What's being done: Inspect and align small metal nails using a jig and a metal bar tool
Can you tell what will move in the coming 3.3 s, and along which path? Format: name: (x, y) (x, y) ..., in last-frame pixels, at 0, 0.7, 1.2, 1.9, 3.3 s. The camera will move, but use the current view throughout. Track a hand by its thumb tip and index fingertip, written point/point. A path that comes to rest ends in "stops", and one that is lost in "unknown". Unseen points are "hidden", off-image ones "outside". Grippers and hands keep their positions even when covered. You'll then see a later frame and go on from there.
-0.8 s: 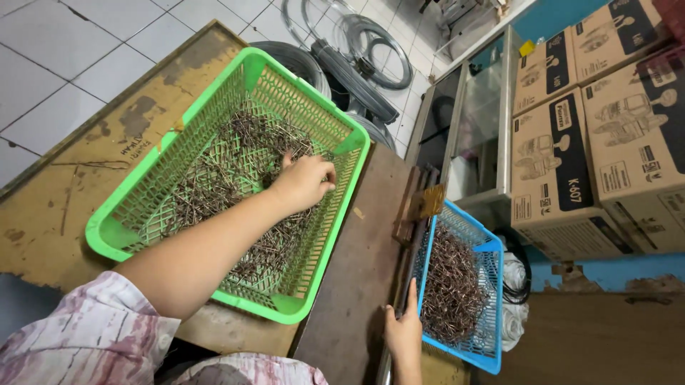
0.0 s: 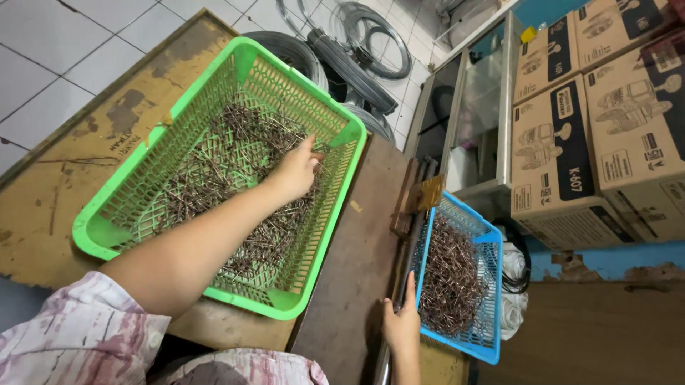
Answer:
left hand: (315, 163)/(313, 133) (309, 146)/(320, 145) (304, 153)/(297, 143) (296, 166)/(294, 161) (293, 165)/(302, 151)

